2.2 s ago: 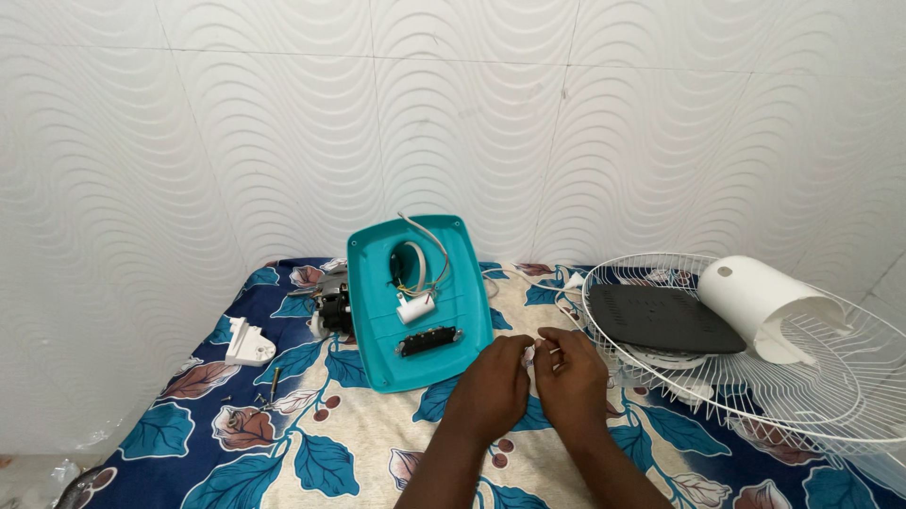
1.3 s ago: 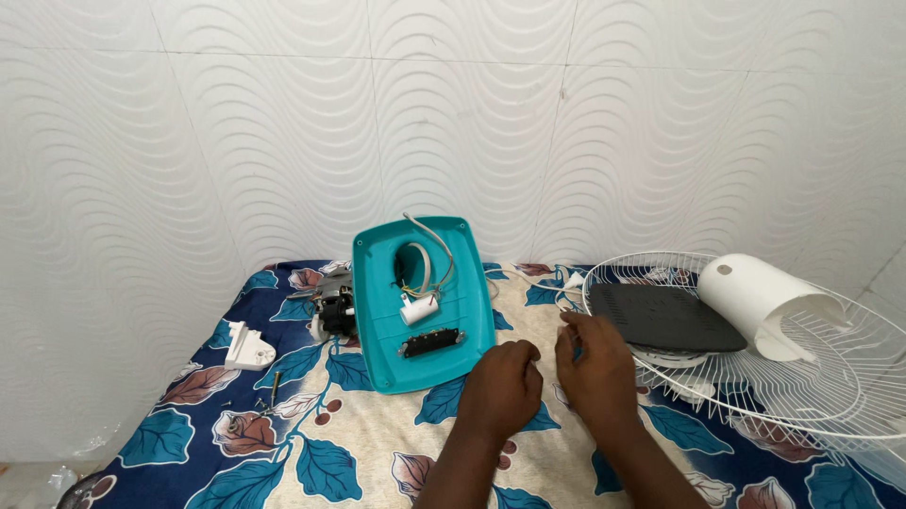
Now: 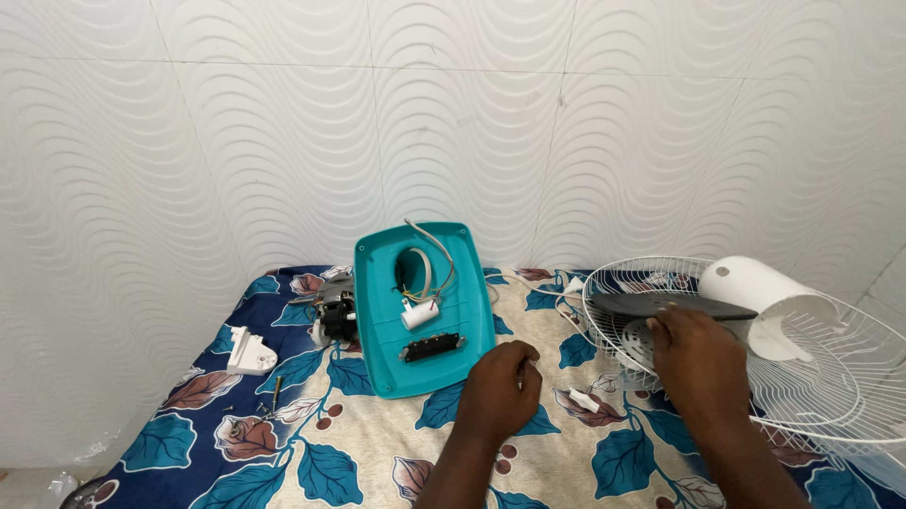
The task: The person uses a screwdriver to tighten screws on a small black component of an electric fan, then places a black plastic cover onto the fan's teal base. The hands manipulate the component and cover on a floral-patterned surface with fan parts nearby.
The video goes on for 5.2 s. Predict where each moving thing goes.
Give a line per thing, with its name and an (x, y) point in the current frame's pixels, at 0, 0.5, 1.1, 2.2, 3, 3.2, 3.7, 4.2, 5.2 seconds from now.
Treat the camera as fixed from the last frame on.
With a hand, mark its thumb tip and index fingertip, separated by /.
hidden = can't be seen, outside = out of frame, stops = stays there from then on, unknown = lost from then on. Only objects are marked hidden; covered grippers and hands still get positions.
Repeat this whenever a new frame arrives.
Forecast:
black plastic vented base cover: (671, 305) (669, 289) (557, 320) (530, 294) (490, 314) (488, 310) (466, 300) (439, 294) (408, 311)
left hand: (529, 366)/(534, 358) (528, 358)/(530, 353) (504, 333)/(508, 336) (485, 346)/(486, 328) (431, 353)/(424, 347) (427, 352)/(420, 340) (402, 349)/(397, 320) (374, 342)/(367, 314) (350, 345)/(340, 335)
right hand: (651, 321)/(659, 314) (647, 319)/(660, 314) (559, 371)/(571, 359) (553, 355)/(601, 318) (535, 377)/(559, 335) (536, 362)/(556, 330) (508, 354)/(527, 327) (484, 370)/(506, 310) (473, 376)/(485, 307)

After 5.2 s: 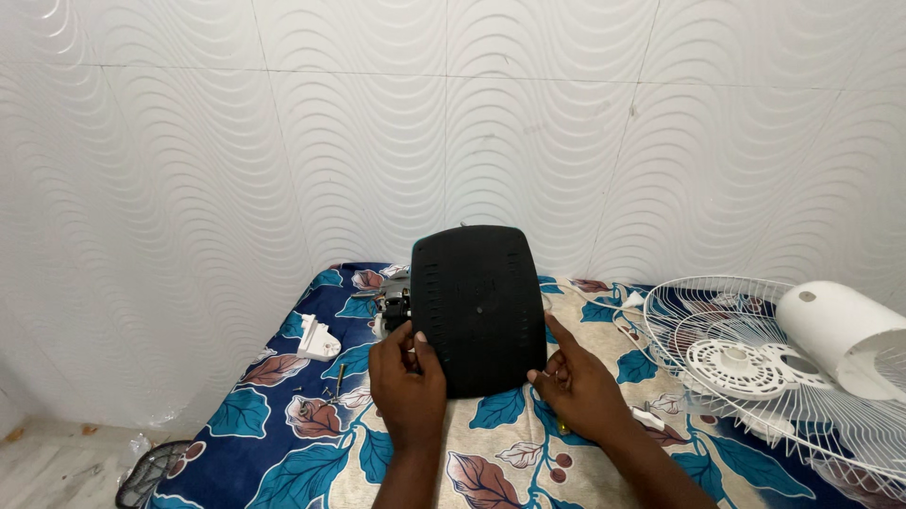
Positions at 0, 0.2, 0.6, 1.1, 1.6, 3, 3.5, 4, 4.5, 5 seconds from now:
black plastic vented base cover: (478, 310) (480, 311) (482, 311) (485, 307) (485, 305) (512, 327) (494, 281) (486, 322) (484, 302) (486, 301)
left hand: (422, 337)/(413, 327) (425, 337)/(415, 329) (422, 332)/(414, 324) (423, 330)/(425, 326) (434, 331)/(417, 316) (400, 332)/(418, 315) (417, 331)/(428, 337) (428, 329)/(424, 328) (436, 336)/(411, 303) (436, 339)/(417, 310)
right hand: (534, 379)/(549, 312) (533, 379)/(548, 310) (532, 374)/(551, 314) (537, 366)/(545, 350) (539, 360)/(547, 341) (593, 324)/(579, 311) (542, 360)/(551, 315) (540, 356)/(550, 317) (547, 356)/(552, 323) (546, 356)/(551, 325)

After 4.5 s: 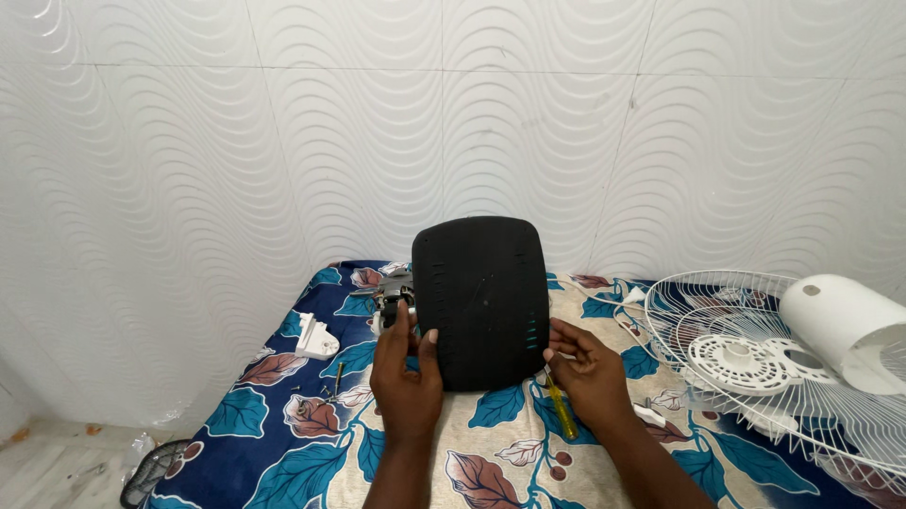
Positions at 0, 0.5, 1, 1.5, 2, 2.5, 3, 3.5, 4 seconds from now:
black plastic vented base cover: (481, 303) (483, 301) (502, 327) (518, 302) (506, 311) (493, 331) (491, 299) (482, 305) (478, 307)
left hand: (433, 337)/(408, 304) (433, 340)/(414, 311) (434, 338)/(431, 307) (448, 339)/(435, 316) (412, 339)/(399, 314) (426, 335)/(423, 314) (443, 343)/(421, 314) (429, 336)/(416, 315) (426, 340)/(414, 320)
right hand: (546, 356)/(551, 323) (545, 356)/(549, 324) (546, 346)/(544, 334) (556, 350)/(550, 336) (572, 333)/(570, 318) (566, 337)/(567, 315) (558, 339)/(559, 319) (545, 353)/(546, 326) (542, 355)/(547, 323)

